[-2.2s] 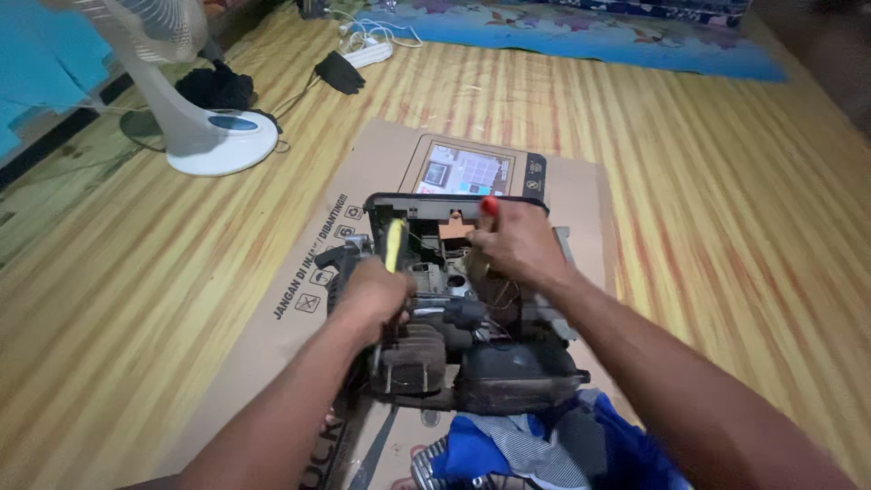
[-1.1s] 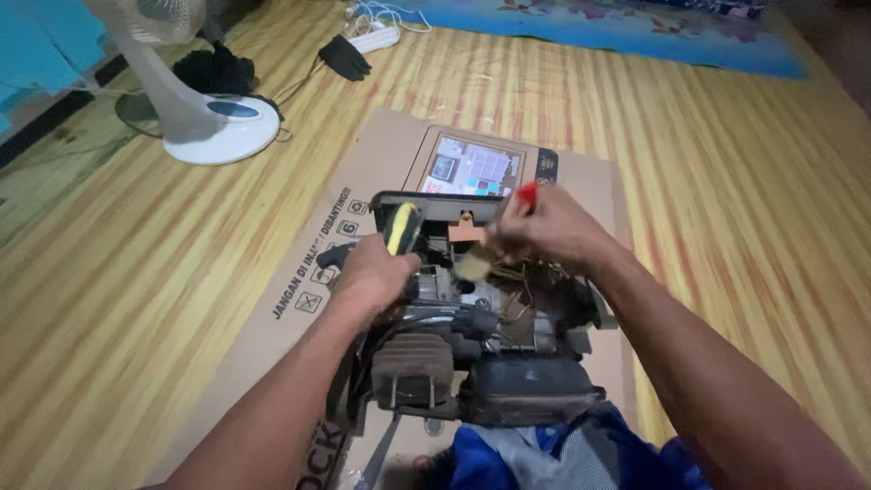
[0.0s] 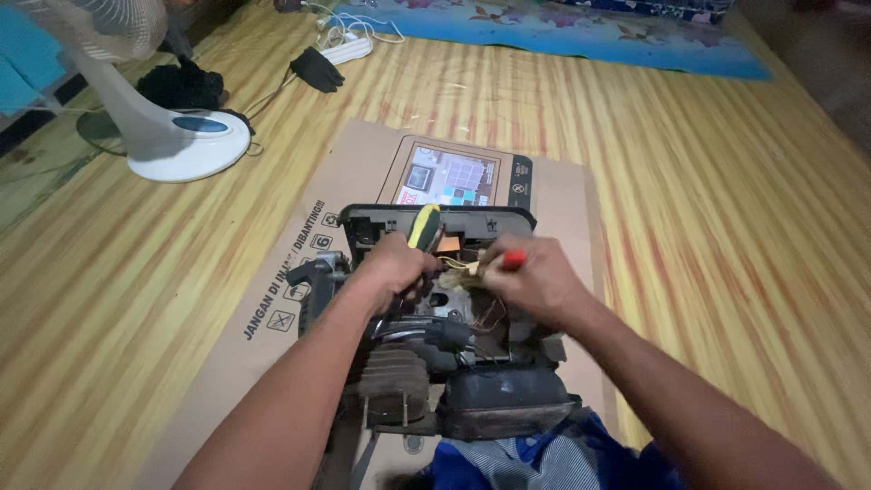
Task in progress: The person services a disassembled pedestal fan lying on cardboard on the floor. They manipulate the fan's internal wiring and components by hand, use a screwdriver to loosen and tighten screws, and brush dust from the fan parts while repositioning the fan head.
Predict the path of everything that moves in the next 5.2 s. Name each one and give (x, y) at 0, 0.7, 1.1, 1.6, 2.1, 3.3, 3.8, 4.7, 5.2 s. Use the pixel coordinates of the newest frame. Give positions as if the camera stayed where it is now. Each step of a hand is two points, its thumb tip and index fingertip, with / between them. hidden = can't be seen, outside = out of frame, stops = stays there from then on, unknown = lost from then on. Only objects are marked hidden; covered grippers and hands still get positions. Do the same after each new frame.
small paintbrush with red-tipped handle: (482, 268) (505, 273) (494, 265) (472, 281) (461, 293) (493, 301) (496, 296) (458, 298) (453, 286)
yellow and black screwdriver: (423, 230) (408, 264) (417, 277) (397, 278) (395, 273) (428, 293) (428, 303) (449, 357) (435, 338)
black ignition coil with thick cable: (449, 333) (449, 333) (449, 333) (449, 333) (449, 333) (455, 331) (461, 336) (475, 342) (467, 337)
left hand: (438, 264)/(432, 268) (415, 301)/(408, 301) (409, 320)/(399, 293) (407, 319)/(382, 292) (394, 315)/(380, 295) (425, 327)/(414, 301) (426, 333)/(404, 321) (430, 387)/(423, 350) (431, 378)/(423, 344)
right hand: (486, 273)/(482, 268) (496, 274)/(498, 280) (487, 272)/(493, 278) (468, 286)/(466, 282) (461, 297)/(462, 293) (476, 334)/(480, 320) (480, 325)/(489, 323) (449, 318)/(457, 301) (442, 306)/(454, 288)

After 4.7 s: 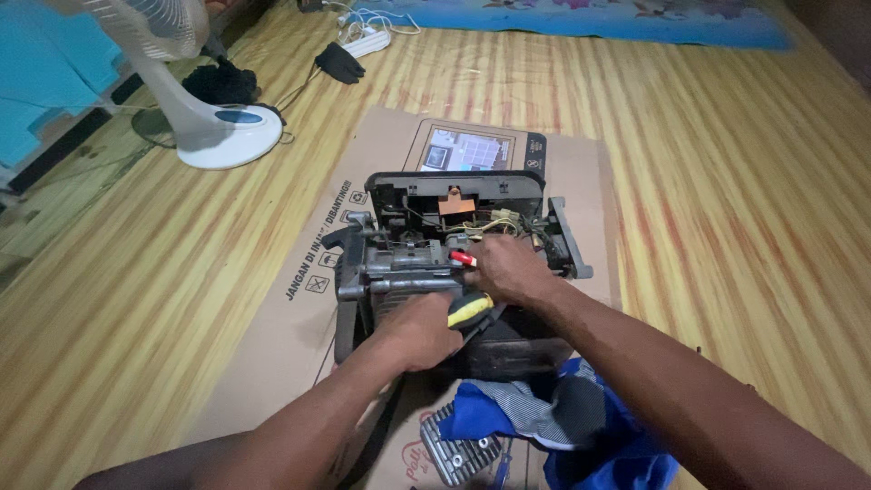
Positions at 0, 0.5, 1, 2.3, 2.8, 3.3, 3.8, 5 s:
small paintbrush with red-tipped handle: (476, 264) (471, 253) (495, 257) (503, 244) (506, 247) (498, 250) (497, 248) (446, 245)
yellow and black screwdriver: (468, 312) (455, 295) (475, 326) (416, 235) (450, 276) (467, 431) outside hidden
black ignition coil with thick cable: (493, 302) (484, 298) (484, 292) (485, 281) (492, 283) (507, 292) (503, 299) (493, 319)
left hand: (451, 340)/(444, 310) (452, 332)/(444, 304) (462, 355)/(458, 320) (432, 261)/(415, 257) (458, 322)/(455, 305) (481, 383)/(467, 366) (449, 263)/(444, 253) (402, 296)/(402, 282)
right hand: (468, 281)/(475, 267) (461, 271)/(472, 255) (470, 276)/(463, 262) (473, 259)/(479, 257) (473, 261)/(482, 261) (469, 269)/(482, 264) (462, 267)/(483, 267) (444, 259)/(444, 252)

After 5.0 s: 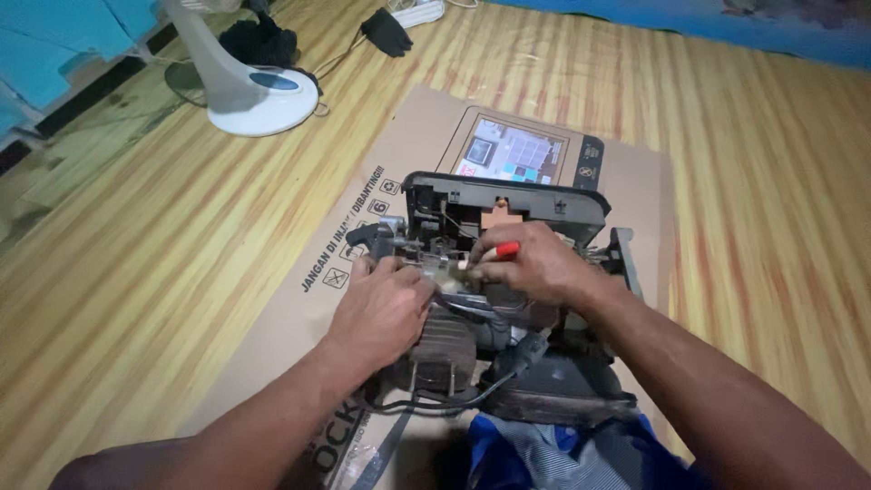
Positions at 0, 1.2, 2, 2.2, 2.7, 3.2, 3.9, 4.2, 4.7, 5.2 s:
small paintbrush with red-tipped handle: (479, 259) (439, 289) (440, 219) (444, 214) (458, 231) (430, 274) (446, 274) (482, 233) (495, 244) (485, 258)
left hand: (424, 308)/(426, 291) (420, 323)/(420, 305) (427, 320)/(431, 294) (426, 321)/(430, 298) (423, 315)/(428, 286) (404, 298)/(365, 230) (402, 306)/(380, 235) (408, 308)/(396, 247) (440, 318)/(431, 292) (440, 315)/(429, 293)
right hand: (476, 274)/(476, 265) (454, 295)/(437, 290) (441, 200)/(451, 207) (443, 203)/(440, 218) (458, 228)/(463, 222) (427, 291)/(424, 277) (451, 290)/(443, 280) (483, 251)/(475, 244) (500, 248)/(494, 240) (483, 257)/(481, 254)

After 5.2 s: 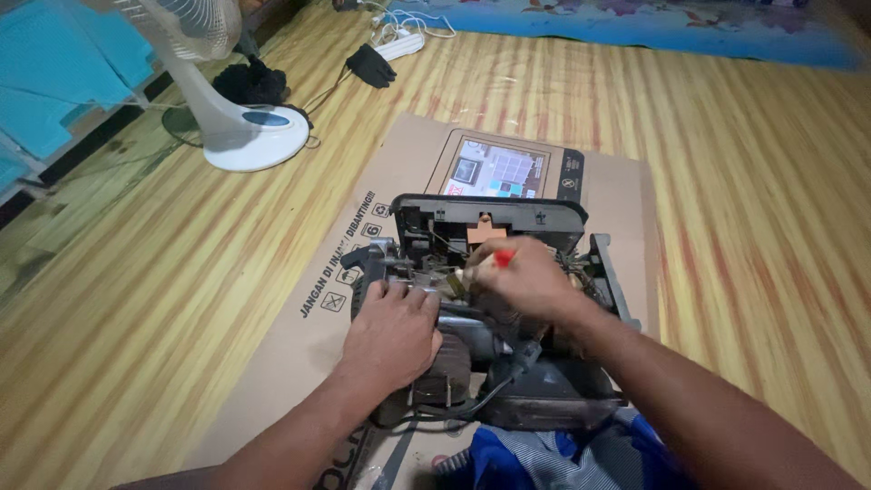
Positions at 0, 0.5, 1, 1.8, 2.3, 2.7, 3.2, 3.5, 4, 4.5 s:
small paintbrush with red-tipped handle: (476, 271) (449, 248) (458, 234) (491, 259) (513, 271) (502, 263) (491, 264) (519, 269) (513, 281) (476, 282)
left hand: (436, 330)/(425, 309) (434, 329)/(423, 310) (401, 243)/(402, 229) (418, 283)/(425, 272) (431, 301)/(436, 290) (424, 335)/(440, 318) (424, 331)/(434, 321) (428, 344)/(441, 320) (430, 352)/(437, 331) (436, 346)/(439, 331)
right hand: (474, 270)/(473, 268) (452, 242)/(451, 237) (462, 228)/(458, 232) (488, 262)/(489, 258) (509, 279)/(508, 271) (505, 240)/(505, 255) (475, 250)/(485, 261) (519, 278)/(528, 272) (514, 284)/(514, 274) (481, 285)/(477, 280)

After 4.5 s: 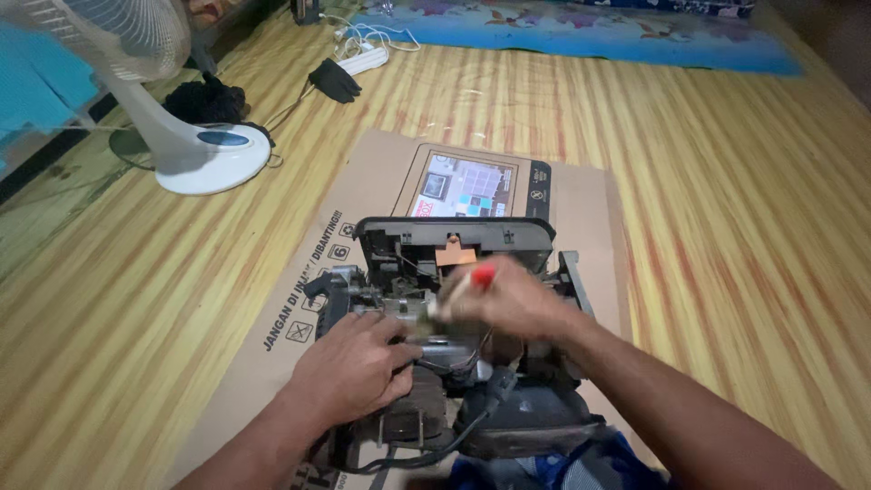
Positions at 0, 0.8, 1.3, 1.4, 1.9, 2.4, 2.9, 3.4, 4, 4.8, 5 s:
small paintbrush with red-tipped handle: (449, 302) (465, 265) (452, 271) (461, 266) (432, 264) (417, 273) (458, 243) (447, 273) (564, 262) (545, 284) (559, 261)
bundle of colored wires with connectors: (524, 281) (524, 281) (524, 281) (524, 281) (524, 281) (524, 281) (524, 281) (524, 281) (495, 289) (501, 282) (508, 276)
left hand: (410, 373)/(412, 357) (417, 322)/(405, 302) (416, 298)/(414, 296) (404, 297)/(401, 291) (351, 261)/(345, 246) (355, 266)/(353, 246) (361, 271)/(357, 247) (370, 280)/(366, 244) (477, 329)/(477, 324) (488, 315)/(485, 297) (513, 308)/(509, 283)
right hand: (454, 306)/(450, 301) (460, 271)/(467, 279) (446, 278)/(455, 279) (449, 278)/(454, 283) (430, 267)/(429, 263) (411, 281)/(419, 270) (450, 239)/(454, 243) (437, 266)/(446, 269) (559, 264)/(564, 262) (540, 289)/(543, 281) (551, 268)/(565, 263)

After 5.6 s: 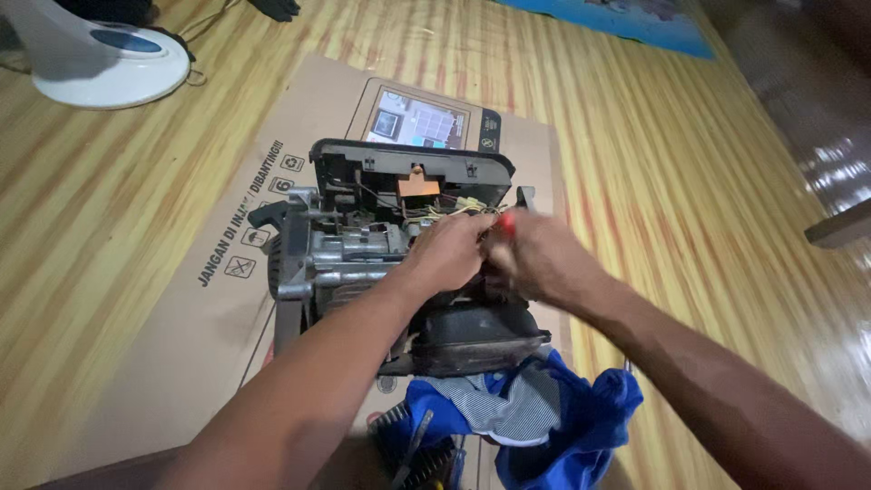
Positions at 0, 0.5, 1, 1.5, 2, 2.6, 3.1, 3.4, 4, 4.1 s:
small paintbrush with red-tipped handle: (501, 240) (518, 216) (502, 225) (486, 258) (483, 286) (494, 276) (498, 277) (495, 276) (465, 275) (477, 266)
black ignition coil with thick cable: hidden hidden hidden hidden hidden (421, 273) (412, 262) (406, 262) (409, 243) (408, 248)
bundle of colored wires with connectors: (459, 214) (465, 217) (464, 214) (463, 215) (468, 220) (470, 222) (476, 223) (469, 224) (461, 221) (458, 220)
left hand: (491, 246)/(496, 227) (492, 247)/(483, 220) (493, 252)/(493, 239) (480, 268)/(489, 242) (475, 250)/(483, 238) (467, 245)/(475, 233) (463, 231)/(469, 220) (459, 230)/(464, 211) (441, 216)/(442, 197) (441, 212)/(436, 183)
right hand: (494, 245)/(498, 236) (516, 216)/(522, 219) (497, 239)/(513, 230) (477, 284)/(474, 259) (486, 307)/(491, 285) (498, 286)/(498, 279) (488, 285)/(486, 282) (498, 286)/(497, 277) (484, 292)/(458, 266) (477, 280)/(461, 251)

